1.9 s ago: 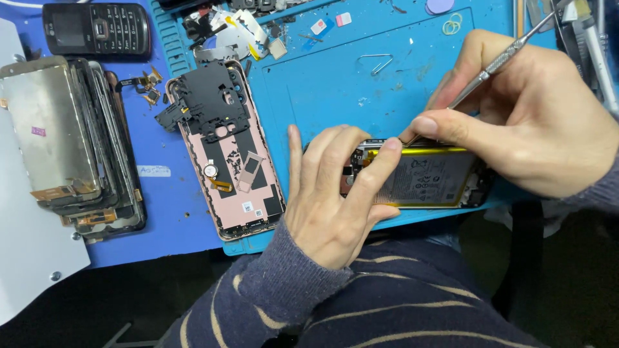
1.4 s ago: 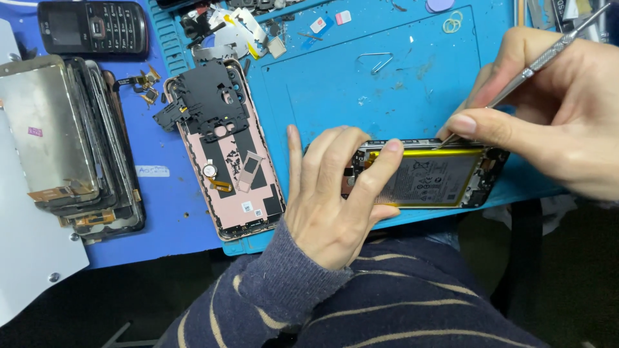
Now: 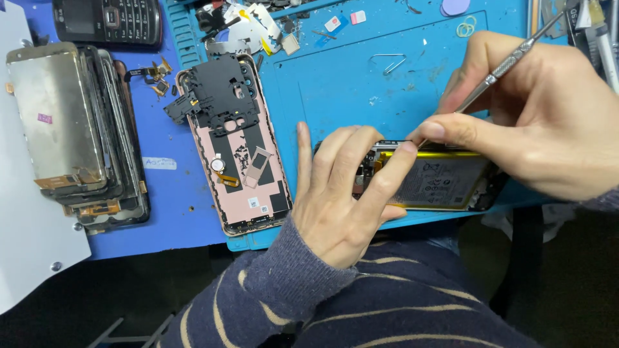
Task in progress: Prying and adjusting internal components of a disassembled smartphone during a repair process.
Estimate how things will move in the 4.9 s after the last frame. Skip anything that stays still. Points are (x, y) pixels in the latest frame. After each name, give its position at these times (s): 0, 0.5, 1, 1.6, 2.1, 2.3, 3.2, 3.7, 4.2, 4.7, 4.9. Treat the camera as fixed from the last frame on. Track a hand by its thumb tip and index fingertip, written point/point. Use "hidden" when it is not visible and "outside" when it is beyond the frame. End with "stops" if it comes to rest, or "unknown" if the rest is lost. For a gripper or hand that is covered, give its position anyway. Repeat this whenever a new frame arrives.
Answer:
opened smartphone with yellow-edged battery: (411, 176) (417, 177) (405, 177) (422, 181) (422, 184) (421, 182) (415, 173) (405, 170) (405, 175) (414, 171) (414, 170)
metal pry tool: (495, 74) (541, 71) (570, 86) (535, 62) (537, 60) (543, 58) (610, 65) (536, 78) (475, 80) (521, 86) (560, 87)
left hand: (399, 214)/(411, 147) (401, 214)/(407, 149) (389, 214)/(398, 148) (398, 217)/(413, 144) (397, 215)/(412, 152) (397, 215)/(412, 152) (396, 212)/(404, 149) (388, 201)/(391, 138) (396, 206)/(394, 140) (407, 202)/(396, 137) (405, 201)/(393, 141)
right hand: (439, 126)/(456, 114) (470, 118)/(495, 109) (506, 113)/(524, 99) (462, 113)/(477, 105) (465, 114)/(494, 101) (468, 114)/(494, 103) (523, 105)/(540, 101) (473, 110)/(497, 100) (424, 116)/(438, 107) (460, 134)/(475, 122) (481, 131)/(499, 120)

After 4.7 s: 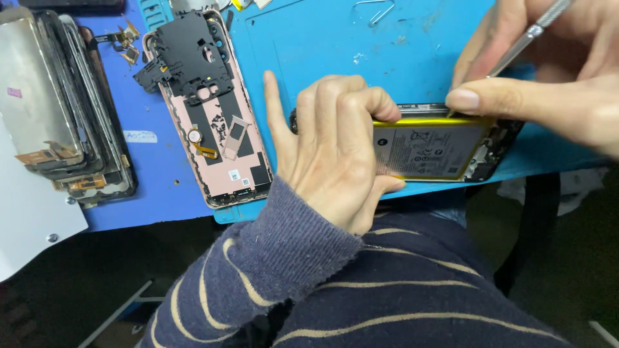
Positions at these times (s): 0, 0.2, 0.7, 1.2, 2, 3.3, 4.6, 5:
opened smartphone with yellow-edged battery: (404, 143) (405, 142) (397, 148) (413, 120) (383, 137) (410, 151) (404, 151) (395, 153)
metal pry tool: (532, 34) (582, 33) (578, 74) (538, 38) (512, 26) (537, 20) (544, 49) (562, 56)
left hand: (399, 179)/(380, 103) (398, 178)/(378, 109) (390, 167)/(377, 118) (319, 222)/(213, 152) (393, 153)/(406, 98) (431, 162)/(456, 94) (424, 138)/(425, 128) (406, 148)/(418, 111)
right hand: (458, 98)/(477, 83) (485, 95)/(507, 81) (490, 109)/(516, 89) (482, 77)/(483, 71) (444, 80)/(463, 63) (473, 80)/(486, 62) (492, 84)/(480, 79) (497, 91)/(511, 56)

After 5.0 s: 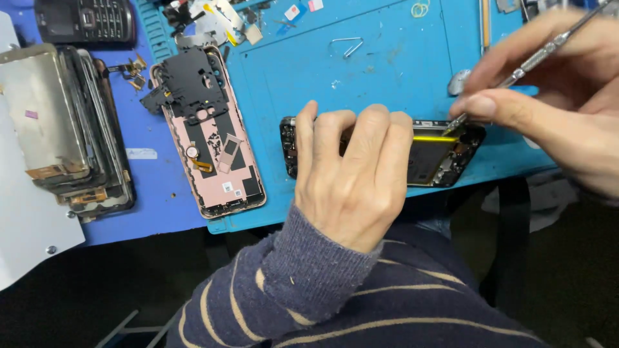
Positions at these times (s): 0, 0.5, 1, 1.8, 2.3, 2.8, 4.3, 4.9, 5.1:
opened smartphone with yellow-edged battery: (381, 151) (384, 144) (381, 146) (380, 150) (382, 148) (378, 148) (379, 147) (383, 158) (385, 163)
metal pry tool: (527, 66) (490, 75) (520, 80) (488, 100) (511, 102) (495, 99) (529, 123) (572, 96) (512, 84)
left hand: (391, 147)/(400, 113) (392, 139)/(399, 108) (383, 140)/(393, 114) (382, 136)/(391, 129) (384, 137)/(388, 132) (382, 134)/(389, 127) (381, 137)/(386, 127) (387, 142)/(387, 144) (392, 141)/(389, 145)
right hand: (474, 97)/(484, 67) (437, 106)/(448, 91) (478, 93)/(482, 98) (481, 95)/(486, 92) (492, 102)/(485, 106) (485, 93)/(483, 107) (517, 102)/(514, 120) (523, 113)/(557, 102) (478, 108)/(491, 100)

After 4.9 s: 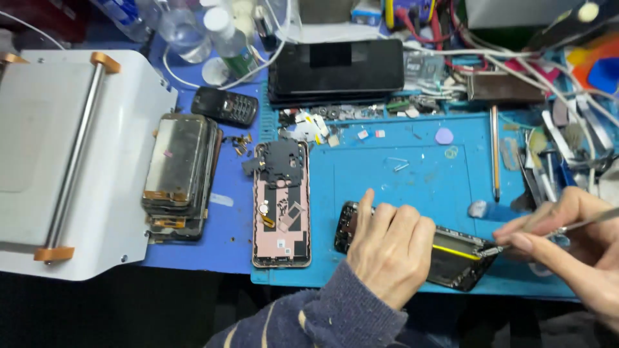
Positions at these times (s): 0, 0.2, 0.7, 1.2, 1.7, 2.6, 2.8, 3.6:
metal pry tool: (549, 234) (506, 216) (554, 226) (550, 232) (540, 232) (496, 215) (553, 241) (531, 240)
right hand: (516, 239)/(540, 236) (483, 228)/(492, 224) (517, 229)/(534, 226) (518, 234)/(541, 229) (510, 224)/(526, 216) (465, 226)/(481, 218) (519, 239)/(523, 238) (510, 231)/(516, 238)

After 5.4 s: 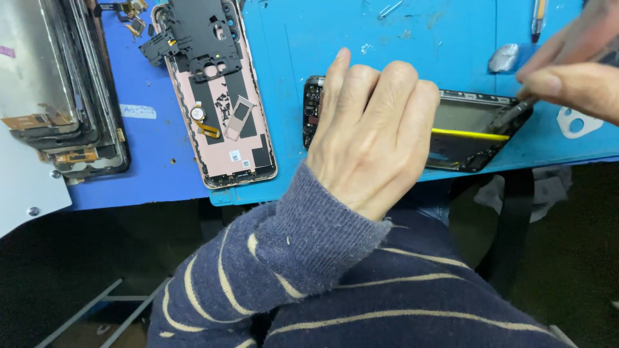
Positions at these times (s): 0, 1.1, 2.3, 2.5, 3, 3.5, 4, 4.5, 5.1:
opened smartphone with yellow-edged battery: (414, 125) (417, 127) (426, 123) (426, 122) (420, 115) (397, 109) (404, 114) (396, 121) (395, 119)
metal pry tool: (566, 77) (574, 78) (524, 60) (533, 45) (500, 53) (484, 39) (499, 17) (608, 32) (520, 62)
left hand: (411, 107)/(420, 93) (415, 113)/(426, 98) (427, 157)/(437, 88) (423, 167)/(434, 88) (388, 162)/(438, 20) (348, 139)/(386, 35) (397, 156)/(399, 53) (397, 148)/(401, 55) (382, 121)/(404, 59)
right hand: (567, 73)/(550, 81) (541, 87)/(536, 95) (489, 72)/(491, 69) (496, 66)/(497, 69) (497, 50)/(492, 56) (484, 35)/(482, 42) (545, 15)/(529, 32) (568, 65)/(550, 57) (468, 99)/(493, 75)

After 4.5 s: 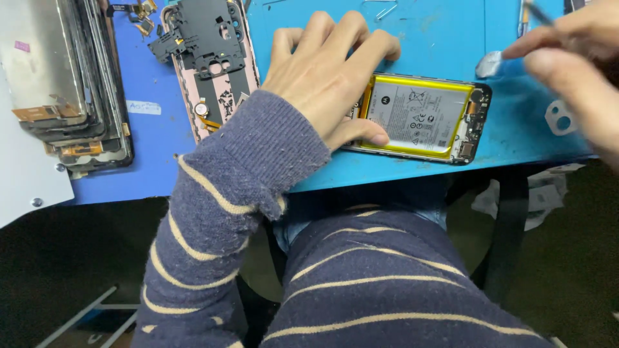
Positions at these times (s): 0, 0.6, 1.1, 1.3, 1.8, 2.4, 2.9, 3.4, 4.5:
metal pry tool: (563, 34) (490, 61) (489, 58) (496, 63) (521, 58) (515, 61) (498, 66) (496, 68) (514, 64)
left hand: (386, 140)/(385, 54) (371, 117)/(388, 59) (376, 159)/(394, 72) (379, 154)/(393, 74) (337, 160)/(375, 21) (331, 150)/(355, 12) (335, 148)/(357, 12) (335, 148)/(361, 9) (345, 134)/(328, 1)
right hand: (532, 62)/(518, 59) (448, 96)/(468, 74) (449, 94)/(467, 72) (450, 93)/(467, 75) (472, 91)/(477, 68) (467, 97)/(476, 66) (461, 112)/(468, 53) (461, 112)/(467, 59) (475, 108)/(481, 53)

